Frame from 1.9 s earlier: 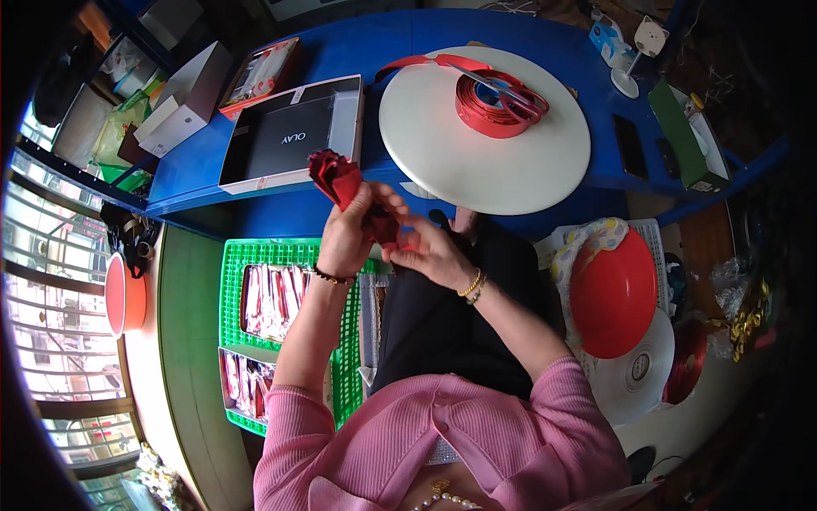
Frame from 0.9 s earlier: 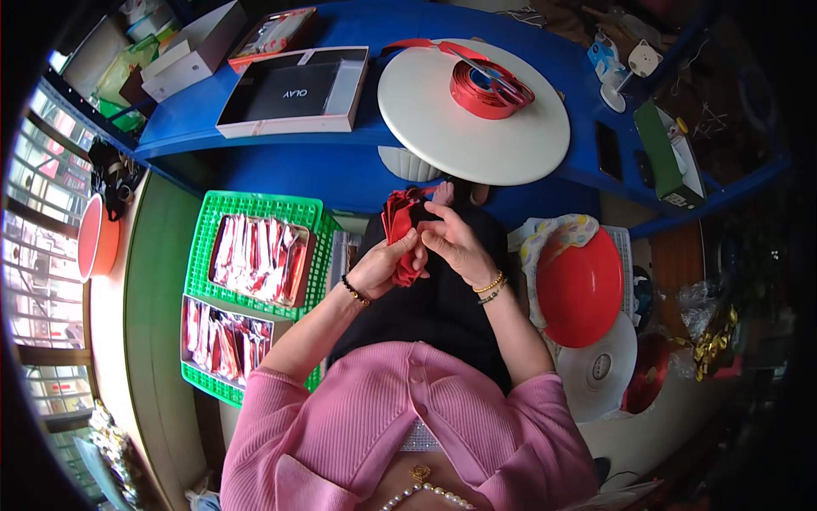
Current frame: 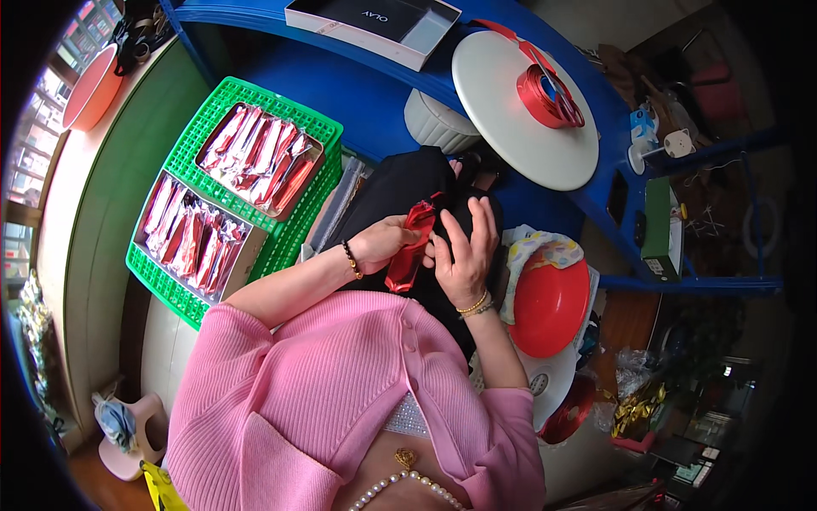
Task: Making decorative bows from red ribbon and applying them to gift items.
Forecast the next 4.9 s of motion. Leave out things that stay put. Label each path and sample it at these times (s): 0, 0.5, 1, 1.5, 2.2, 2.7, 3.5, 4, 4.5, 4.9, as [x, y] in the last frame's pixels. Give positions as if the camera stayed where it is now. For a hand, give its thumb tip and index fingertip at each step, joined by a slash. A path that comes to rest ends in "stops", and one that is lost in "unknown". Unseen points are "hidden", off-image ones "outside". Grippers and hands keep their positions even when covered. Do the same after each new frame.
folded red ribbon bow: [411, 247] [408, 254] [406, 248] [402, 242] [402, 256] [409, 195] [410, 232] [407, 241] [400, 254] [397, 259]
left hand: [422, 233]/[432, 233] [429, 239]/[437, 245] [425, 233]/[433, 236] [410, 227]/[426, 209] [417, 245]/[426, 243] [422, 208]/[429, 195] [425, 220]/[434, 227] [426, 225]/[430, 227] [417, 236]/[420, 242] [416, 242]/[422, 249]
right hand: [439, 234]/[446, 211] [427, 228]/[418, 214] [433, 219]/[440, 211] [420, 232]/[426, 235] [422, 227]/[431, 222] [431, 184]/[444, 184] [439, 209]/[451, 193] [432, 217]/[427, 207] [432, 224]/[423, 205] [425, 233]/[414, 216]

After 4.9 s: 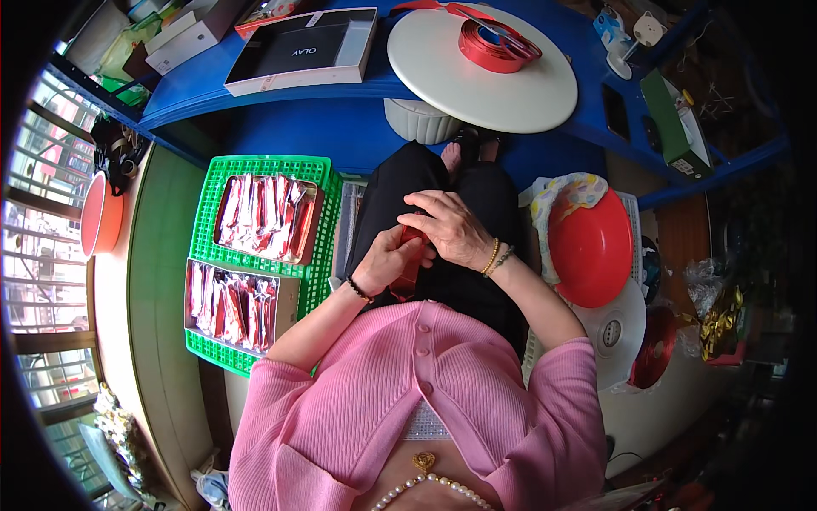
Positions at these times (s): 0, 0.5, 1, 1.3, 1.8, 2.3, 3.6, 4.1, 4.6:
folded red ribbon bow: [408, 262] [395, 206] [393, 198] [401, 193] [396, 166] [409, 110] [427, 128] [421, 143] [418, 147]
clear plastic sleeve: hidden hidden hidden hidden hidden hidden [367, 84] [370, 109] [389, 121]
left hand: [421, 239]/[430, 243] [391, 187]/[402, 184] [385, 178]/[397, 174] [385, 161]/[398, 154] [377, 141]/[389, 139] [380, 76]/[376, 77] [362, 96]/[366, 103] [387, 123]/[396, 127] [399, 123]/[414, 141]
right hand: [425, 228]/[406, 217] [402, 240]/[402, 221] [406, 212]/[402, 209] [410, 205]/[407, 209] [398, 198]/[410, 179] [419, 131]/[424, 129] [440, 151]/[447, 147] [433, 165]/[439, 161] [430, 170]/[436, 166]

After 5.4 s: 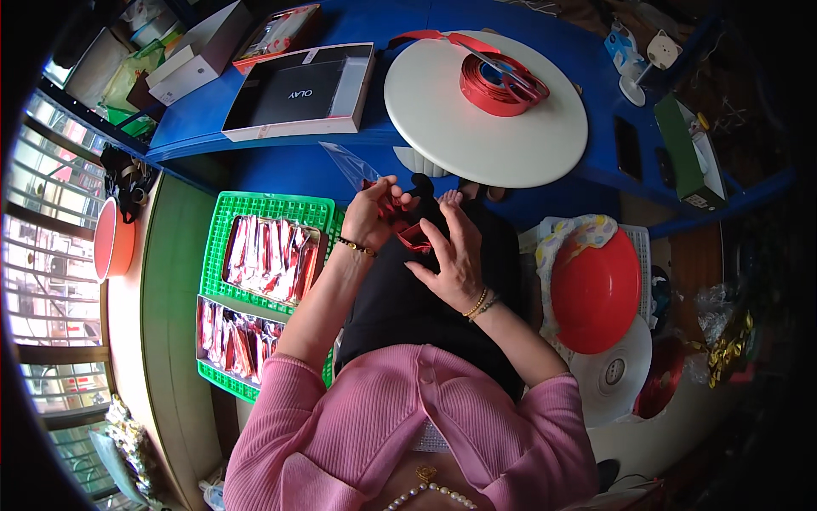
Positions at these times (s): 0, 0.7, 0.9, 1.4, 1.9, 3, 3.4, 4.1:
clear plastic sleeve: [364, 179] [389, 211] [387, 212] [391, 216] [404, 225] [408, 219] [406, 226] [406, 230]
left hand: [381, 179]/[394, 179] [387, 188]/[414, 201] [387, 198]/[404, 204] [395, 210]/[417, 212] [404, 205]/[426, 210] [404, 248]/[405, 253] [397, 253]/[400, 258] [393, 256]/[384, 249]
right hand: [414, 262]/[425, 219] [427, 244]/[422, 234] [418, 246]/[411, 236] [424, 248]/[431, 221] [436, 247]/[431, 239] [404, 275]/[410, 268] [503, 246]/[508, 246] [569, 270]/[571, 262]

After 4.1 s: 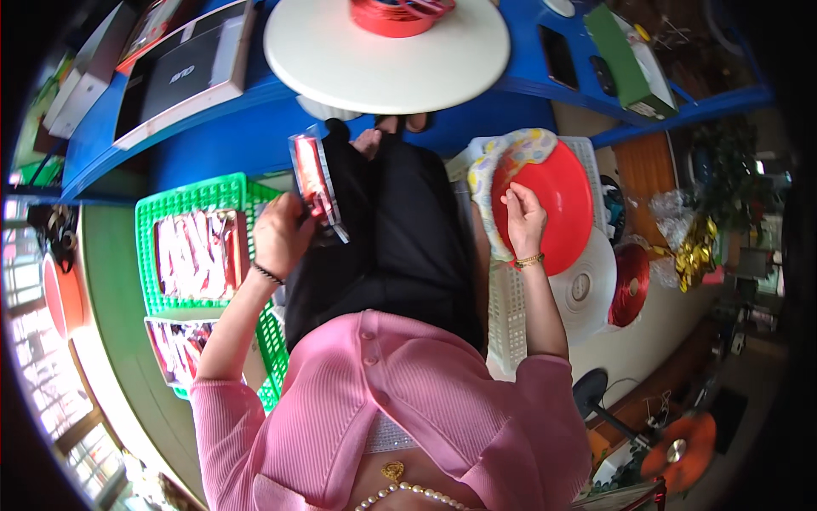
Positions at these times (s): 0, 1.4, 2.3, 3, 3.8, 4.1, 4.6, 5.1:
folded red ribbon bow: [314, 183] [311, 190] [313, 194] [188, 225] hidden hidden hidden hidden
clear plastic sleeve: [317, 185] [311, 190] [313, 194] [188, 225] hidden hidden hidden hidden
red-handled scissors: outside outside outside outside outside outside [472, 41] [431, 43]
roll of red ribbon: [398, 13] [398, 13] [398, 13] [398, 13] [398, 13] [398, 13] [395, 13] outside
length of red ribbon: hidden hidden hidden hidden outside outside [285, 142] [272, 171]
round white turntable: [387, 46] [387, 46] [387, 46] [387, 46] [387, 46] [387, 46] [386, 44] [388, 21]
left hand: [309, 218]/[298, 213] [324, 246]/[321, 234] [318, 235]/[317, 243] [203, 247]/[198, 247] outside outside [245, 312]/[237, 310] [247, 221]/[242, 212]
right hand: [510, 192]/[511, 184] [346, 227]/[343, 223] [328, 217]/[345, 232] [373, 181]/[374, 180] [425, 15]/[426, 6] [429, 15]/[435, 12] [468, 83]/[466, 84] [421, 80]/[435, 77]

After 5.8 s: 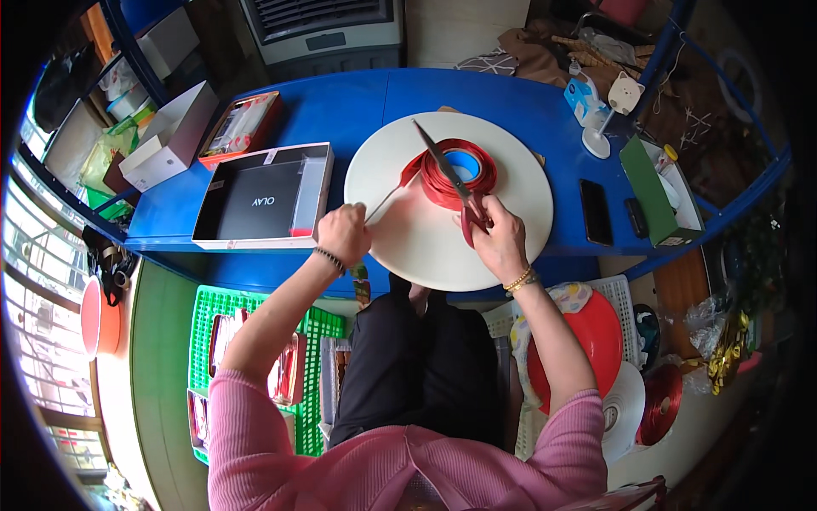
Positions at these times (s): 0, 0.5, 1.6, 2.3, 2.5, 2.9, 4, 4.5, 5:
red-handled scissors: [460, 189] [428, 174] [447, 268] [396, 307] [415, 225] [456, 165] [447, 177] stops
length of red ribbon: [361, 249] [344, 323] [357, 290] [360, 294] [349, 287] [332, 288] [338, 325] [354, 316] [321, 269]
left hand: [360, 226]/[358, 220] [346, 358]/[333, 354] [357, 285]/[362, 288] [361, 287]/[367, 292] [348, 281]/[353, 286] [327, 284]/[330, 279] [306, 369]/[341, 297] [370, 333]/[380, 343] [328, 279]/[344, 290]
right hand: [463, 223]/[480, 215] [462, 199]/[466, 181] [458, 304]/[461, 301] [412, 336]/[432, 330] [436, 259]/[449, 250] [470, 181]/[482, 174] [331, 350]/[333, 342] [354, 328]/[352, 290] [334, 360]/[334, 277]

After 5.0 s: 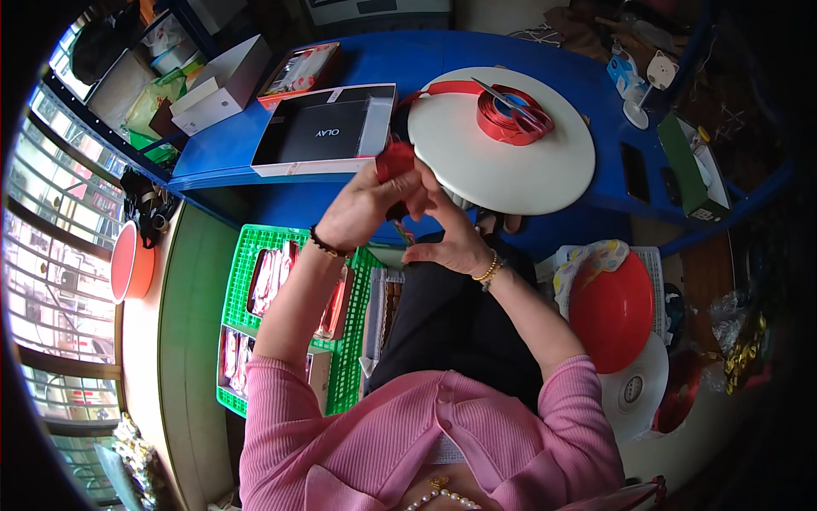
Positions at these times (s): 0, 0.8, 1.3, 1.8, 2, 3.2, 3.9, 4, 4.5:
length of red ribbon: [397, 176] [373, 182] [383, 180] [336, 178] [374, 183] [386, 179] [371, 182] [402, 193] [372, 197]
left hand: [415, 171]/[427, 184] [339, 147]/[389, 155] [396, 164]/[414, 177] [278, 115]/[318, 121] [348, 177]/[386, 163] [397, 178]/[413, 179] [345, 171]/[383, 166] [414, 210]/[424, 204] [366, 172]/[392, 184]
right hand: [405, 261]/[409, 184] [407, 211]/[408, 199] [403, 248]/[407, 178] [409, 248]/[397, 239] [409, 201]/[403, 195] [416, 201]/[408, 167] [415, 212]/[410, 200] [416, 187]/[412, 182] [433, 254]/[424, 223]

